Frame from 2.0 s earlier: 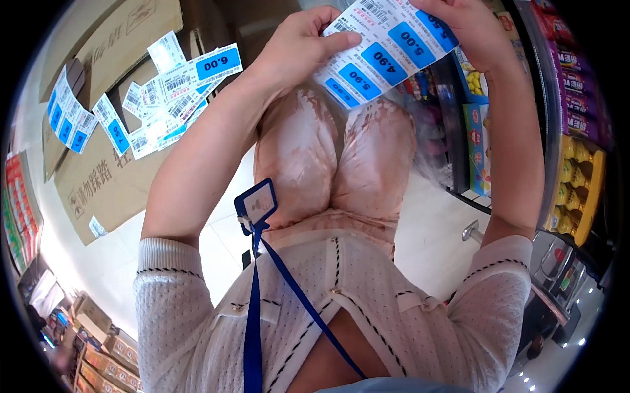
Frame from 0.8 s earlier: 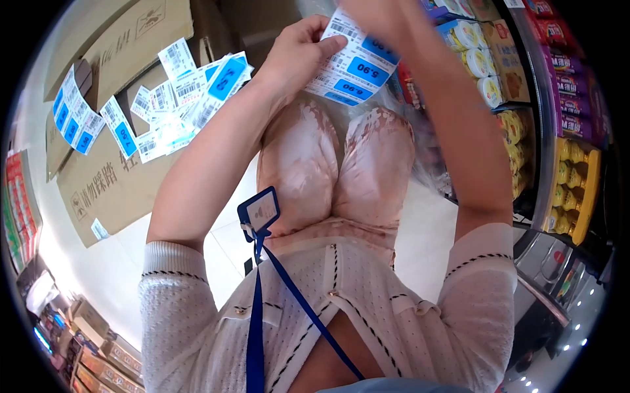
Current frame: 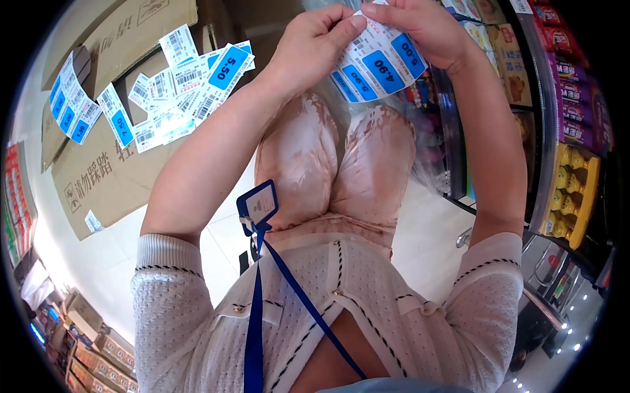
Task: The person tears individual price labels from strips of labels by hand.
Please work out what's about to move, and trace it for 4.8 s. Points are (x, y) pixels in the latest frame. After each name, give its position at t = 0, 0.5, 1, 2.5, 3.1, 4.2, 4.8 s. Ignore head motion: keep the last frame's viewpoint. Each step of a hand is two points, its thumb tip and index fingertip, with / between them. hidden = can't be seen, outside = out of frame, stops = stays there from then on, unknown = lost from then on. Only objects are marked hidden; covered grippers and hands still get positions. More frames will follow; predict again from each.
strip of blue and white price labels: (376, 57) (371, 60) (383, 56) (378, 54) (383, 59) (380, 62) (353, 53)
5.00 price label: hidden hidden (420, 34) (214, 79) stops
left hand: (357, 23)/(358, 36) (365, 36)/(357, 39) (374, 37)/(369, 35) (358, 26)/(361, 31) (360, 24)/(359, 39) (372, 36)/(365, 35) (345, 45)/(342, 34)
right hand: (366, 9)/(364, 25) (362, 8)/(359, 22) (402, 5)/(395, 17) (361, 13)/(358, 24) (363, 14)/(360, 30) (368, 15)/(362, 29) (351, 28)/(348, 31)

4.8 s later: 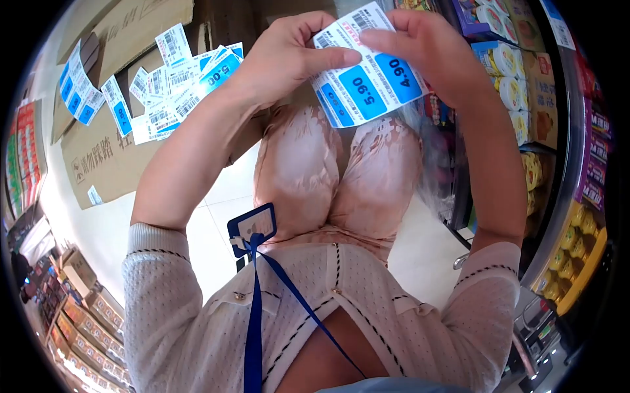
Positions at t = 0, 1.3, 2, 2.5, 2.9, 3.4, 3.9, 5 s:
strip of blue and white price labels: (364, 71) (345, 56) (334, 78) (344, 80) (344, 98) (343, 92) (347, 85) (330, 95)
4.90 price label: (388, 57) (390, 17) (200, 81) stops
5.90 price label: hidden hidden hidden hidden hidden hidden (383, 72) (367, 65)
left hand: (354, 61)/(355, 46) (337, 47)/(348, 38) (341, 59)/(344, 51) (342, 61)/(347, 53) (339, 56)/(338, 67) (344, 64)/(341, 67) (343, 72)/(341, 69) (341, 86)/(351, 85)
right hand: (364, 41)/(363, 42) (389, 13)/(381, 13) outside (355, 27)/(347, 34) (347, 38)/(342, 48) (347, 37)/(338, 48) (348, 40)/(343, 43) (350, 49)/(351, 55)

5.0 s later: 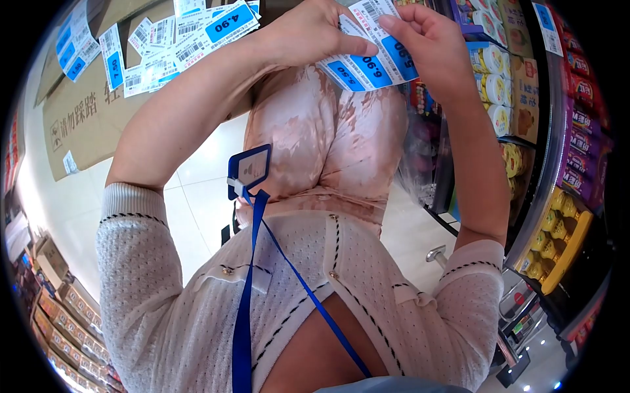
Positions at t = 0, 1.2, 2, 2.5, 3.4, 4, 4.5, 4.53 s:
strip of blue and white price labels: (356, 57) (347, 65) (375, 54) (378, 58) (381, 46) (378, 48) stops
5.90 price label: (389, 39) outside (199, 19) stops
6.90 price label: hidden hidden hidden hidden (404, 41) (405, 39) (416, 36) (418, 37)
left hand: (369, 51)/(377, 52) (367, 44)/(372, 28) (371, 29)/(370, 36) (371, 21)/(364, 27) (374, 36)/(380, 35) (373, 37)/(378, 35) (379, 41)/(389, 26) (379, 40)/(390, 26)
right hand: (383, 20)/(382, 26) outside (378, 14)/(377, 13) (377, 15)/(372, 18) (380, 13)/(373, 13) (384, 18)/(380, 17) (399, 15)/(389, 10) (401, 15)/(393, 11)

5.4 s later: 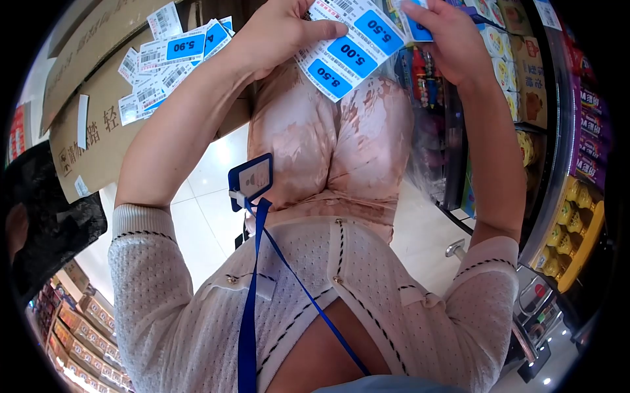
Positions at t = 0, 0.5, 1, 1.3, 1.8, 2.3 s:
6.90 price label: (415, 18) (179, 54) stops
left hand: (347, 30)/(359, 19) (344, 23)/(352, 12) (341, 12)/(343, 14) (336, 13)/(334, 15) (345, 24)/(339, 22) (346, 28)/(342, 22)
right hand: (411, 4)/(402, 1) outside outside (344, 2)/(339, 5) (344, 5)/(345, 11) (347, 7)/(345, 9)

